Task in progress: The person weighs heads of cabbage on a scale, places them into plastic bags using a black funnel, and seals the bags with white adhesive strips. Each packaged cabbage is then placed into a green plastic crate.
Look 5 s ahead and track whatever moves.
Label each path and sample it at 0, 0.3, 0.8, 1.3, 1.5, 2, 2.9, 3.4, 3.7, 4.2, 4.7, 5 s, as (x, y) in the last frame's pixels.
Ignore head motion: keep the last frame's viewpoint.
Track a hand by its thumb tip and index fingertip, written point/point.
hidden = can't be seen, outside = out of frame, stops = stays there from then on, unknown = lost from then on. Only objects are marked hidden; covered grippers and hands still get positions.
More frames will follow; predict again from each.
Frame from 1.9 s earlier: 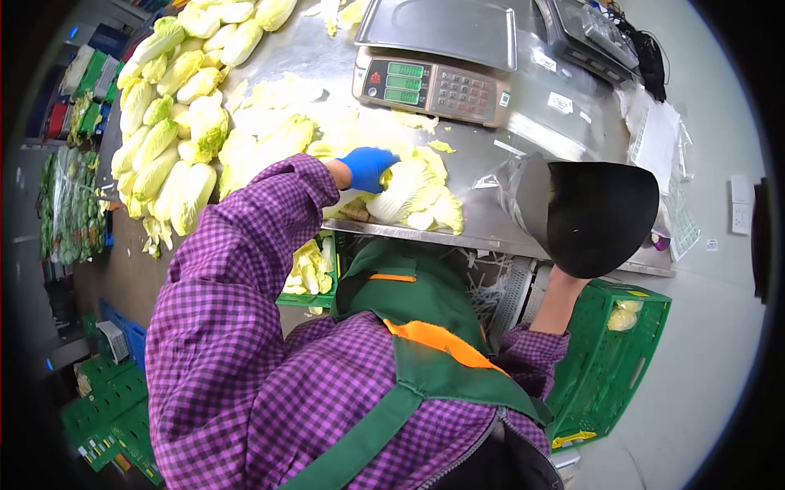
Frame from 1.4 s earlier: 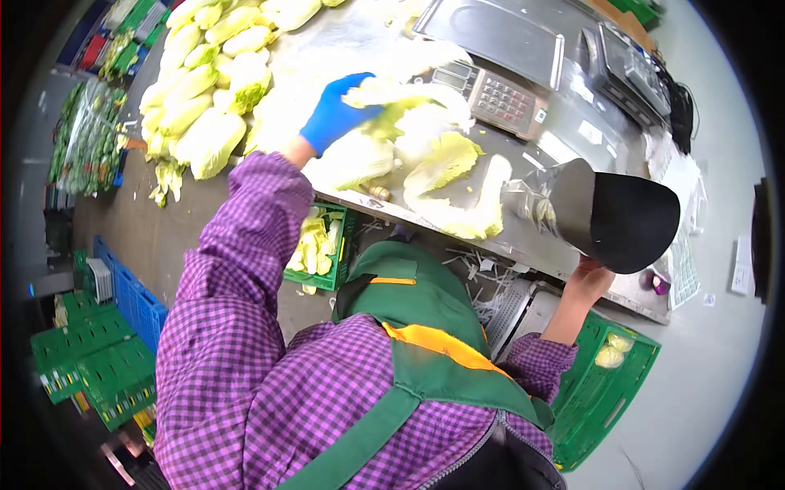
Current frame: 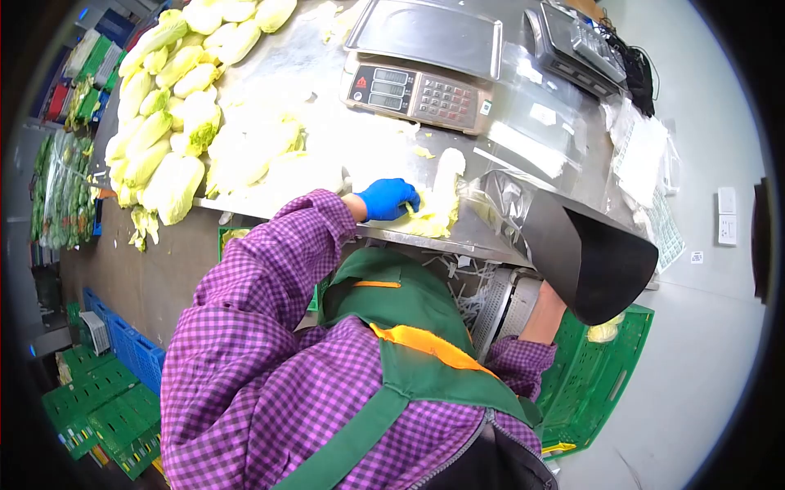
black funnel sheet: (583, 255) (582, 267) (584, 268) (595, 203) (598, 177) (568, 189) (630, 163) (590, 155) stops
napa cabbage head: hidden hidden hidden hidden hidden hidden (485, 199) (472, 206) (469, 208) stops
clear plastic bag: (503, 206) (504, 207) (501, 202) (499, 193) (498, 190) (485, 199) (483, 225) (473, 237) (474, 246) (474, 250) (475, 258) (470, 251)
bunch of loose cabbage leaves: (435, 202) (436, 204) (419, 227) (356, 219) (255, 251) (242, 251) hidden hidden hidden hidden hidden hidden
white adhesive strip: hidden hidden hidden hidden hidden hidden (485, 300) (464, 302) (468, 309) (466, 313) (479, 313) (464, 314)
left hand: (403, 210)/(413, 208) (428, 204)/(465, 191) (408, 248)/(421, 221) (366, 241)/(376, 229) (273, 252)/(275, 237) (440, 234)/(437, 140) (469, 243)/(477, 236) (412, 258)/(418, 256) (421, 264)/(427, 263) (419, 277)/(424, 277) (425, 290)/(429, 296) (418, 278)/(422, 283)

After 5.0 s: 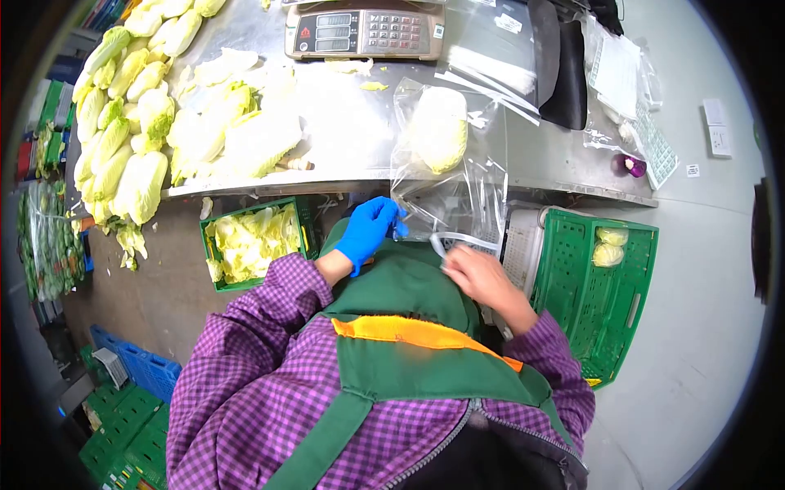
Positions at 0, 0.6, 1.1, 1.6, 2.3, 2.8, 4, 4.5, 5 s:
black funnel sheet: (561, 71) (561, 71) (561, 71) (561, 71) (561, 71) (561, 71) hidden (430, 43) (391, 12)
napa cabbage head: (438, 129) (442, 120) (448, 119) (560, 181) (625, 259) hidden hidden hidden hidden
clear plastic bag: (448, 169) (452, 144) (464, 130) (559, 178) (627, 259) hidden hidden hidden hidden
napa cabbage head: (183, 33) (183, 33) (183, 33) (183, 33) (183, 33) (183, 33) hidden outside outside
left hand: (396, 208)/(403, 214) (389, 166)/(397, 163) (434, 172)/(456, 140) (504, 188)/(506, 167) (452, 230)/(451, 217) (435, 184)/(432, 170) unknown
right hand: (452, 277)/(456, 272) (499, 195)/(497, 193) (492, 176)/(484, 188) (562, 203)/(549, 185) (608, 284)/(610, 279) (634, 198)/(638, 199) unknown

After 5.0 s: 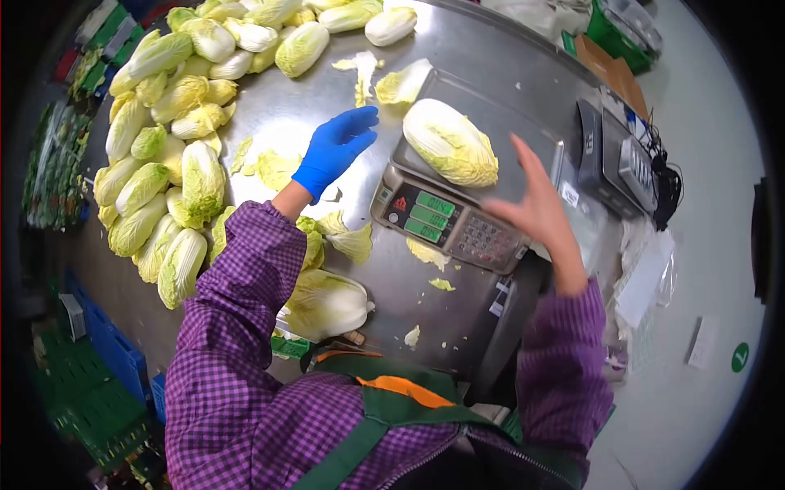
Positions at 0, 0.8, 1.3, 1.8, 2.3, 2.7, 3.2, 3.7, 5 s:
black funnel sheet: (509, 325) (528, 354) (532, 339) (517, 404) (513, 404) (506, 393) (493, 355) (501, 356) (588, 299)
napa cabbage head: (450, 143) (571, 316) (549, 313) (543, 376) (541, 379) (546, 353) hidden hidden (518, 382)
clear plastic bag: hidden hidden hidden (557, 289) (554, 286) (566, 315) (546, 313) (533, 346) (508, 403)
white adhesive strip: hidden hidden hidden (531, 332) (534, 339) hidden hidden hidden (481, 438)
left hand: (372, 136)/(374, 110) (524, 338)/(528, 286) (531, 324)/(516, 295) (502, 393)/(514, 369) (522, 310)/(523, 305) (541, 339)/(553, 331) (514, 336)/(500, 322) (485, 357)/(478, 362) (446, 427)/(453, 418)
right hand: (491, 204)/(516, 140) (563, 325)/(580, 307) (563, 311)/(576, 305) (514, 400)/(551, 385) (503, 408)/(543, 396) (511, 389)/(548, 368) (532, 361)/(556, 358) (533, 389)/(523, 388) (528, 429)/(558, 420)

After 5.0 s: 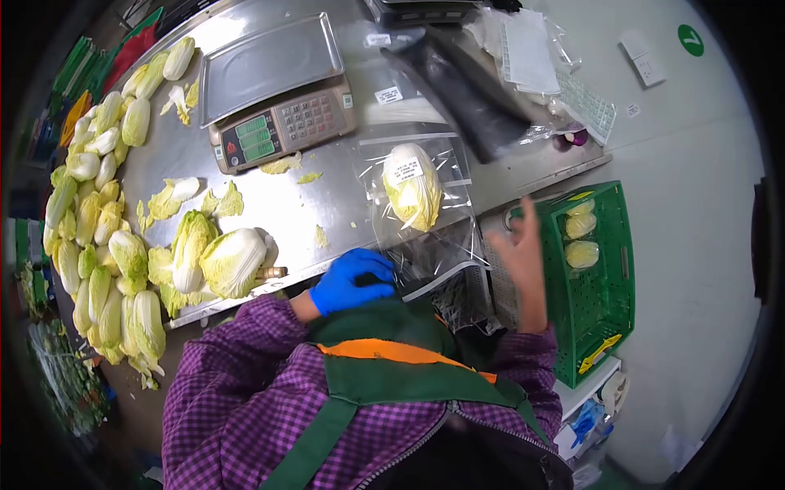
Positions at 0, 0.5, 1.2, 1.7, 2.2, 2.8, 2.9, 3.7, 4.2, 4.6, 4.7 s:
black funnel sheet: (464, 92) (462, 82) (462, 82) (462, 82) (462, 82) (462, 82) (462, 82) (462, 82) (462, 82) (446, 113) (424, 137)
napa cabbage head: (412, 186) (409, 189) (404, 187) (403, 211) (400, 208) (556, 261) (591, 281) (580, 276) hidden hidden hidden
clear plastic bag: (423, 214) (422, 223) (408, 221) (404, 221) (412, 213) (563, 255) (595, 273) (582, 277) hidden hidden hidden
white adhesive strip: (442, 278) (426, 285) (472, 333) hidden hidden hidden hidden hidden hidden hidden hidden
left hand: (389, 290)/(391, 277) (393, 276)/(402, 282) (354, 265)/(363, 263) (347, 223)/(351, 228) (403, 244)/(415, 211) (500, 288)/(513, 241) (495, 287)/(505, 250) (467, 297)/(464, 283) (435, 274)/(431, 258) (210, 159)/(210, 152) (179, 146)/(171, 144)
right hand: (495, 235)/(528, 205) (452, 286)/(457, 270) (477, 352)/(475, 343) (460, 240)/(454, 248) (450, 236)/(440, 247) (575, 277)/(566, 262) (603, 290)/(598, 283) (583, 286)/(588, 279) (504, 135)/(510, 121) (474, 179)/(474, 160) (447, 190)/(450, 173)

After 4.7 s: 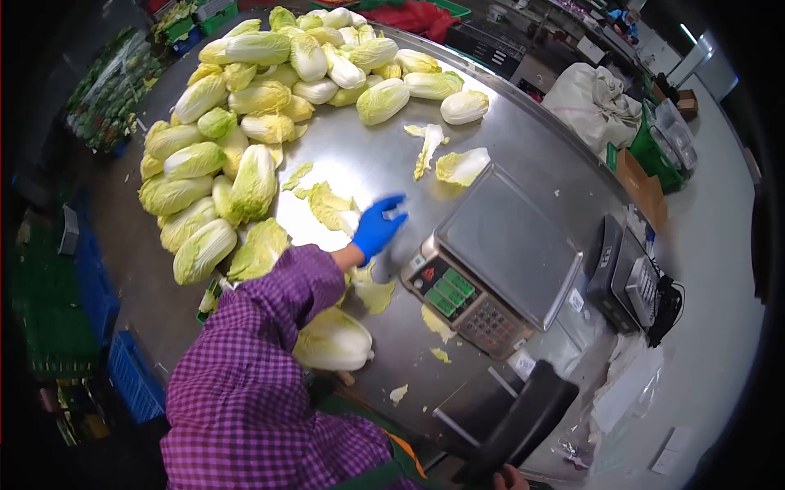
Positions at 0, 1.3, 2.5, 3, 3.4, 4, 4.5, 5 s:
black funnel sheet: (525, 423) (504, 429) (484, 439) (476, 429) (489, 473) (471, 473) (472, 471) (468, 464)
napa cabbage head: (383, 100) (492, 227) (539, 416) (523, 414) (511, 430) (495, 451) (497, 450) hidden
clear plastic bag: (491, 392) (491, 392) (491, 392) (491, 392) (496, 408) (507, 398) (509, 403) (539, 419)
left hand: (405, 213)/(399, 195) (477, 239)/(464, 218) (541, 412)/(542, 400) (520, 403)/(528, 372) (478, 447)/(491, 432) (479, 417)/(483, 411) (487, 414)/(491, 410) (520, 423)/(533, 400)
right hand: (500, 476)/(511, 465) (509, 461)/(534, 457) (511, 464)/(531, 452) (524, 431)/(534, 427) (499, 475)/(529, 462) (461, 488)/(502, 473) (462, 487)/(503, 470) (481, 463)/(513, 452)

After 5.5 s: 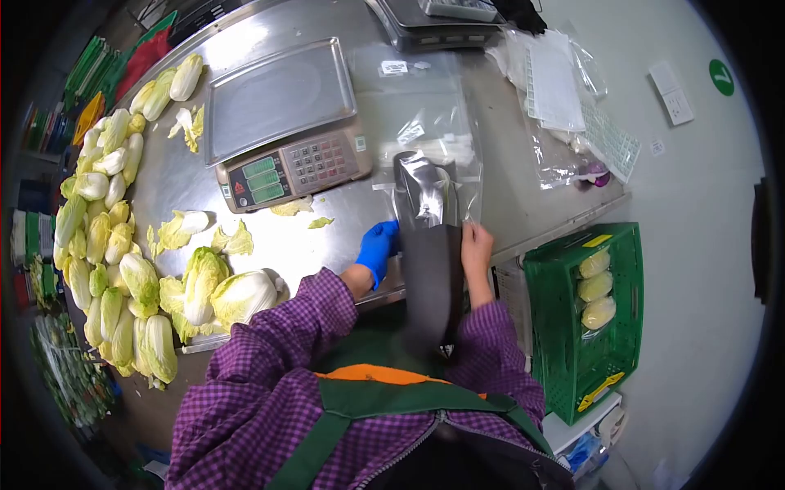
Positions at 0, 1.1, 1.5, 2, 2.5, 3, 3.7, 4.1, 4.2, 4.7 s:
black funnel sheet: (430, 251) (617, 238) (488, 140) (501, 154) stops
napa cabbage head: hidden (396, 211) (421, 256) (422, 258) (420, 262) (416, 258) (407, 267) (400, 248) (430, 270) (622, 362)
clear plastic bag: (432, 178) (424, 242) (440, 281) (441, 292) (437, 291) (433, 292) (421, 273) (395, 238) (432, 252) (624, 359)
white adhesive strip: hidden (449, 281) (462, 342) (435, 353) (470, 342) hidden hidden hidden hidden hidden
left hand: (396, 221)/(403, 224) (408, 261)/(414, 238) (402, 369)/(409, 359) (403, 344)/(412, 347) (397, 346)/(407, 348) (381, 333)/(389, 313) (389, 302)/(384, 278) (380, 267)/(376, 243) (395, 278)/(408, 267) (467, 335)/(471, 319)

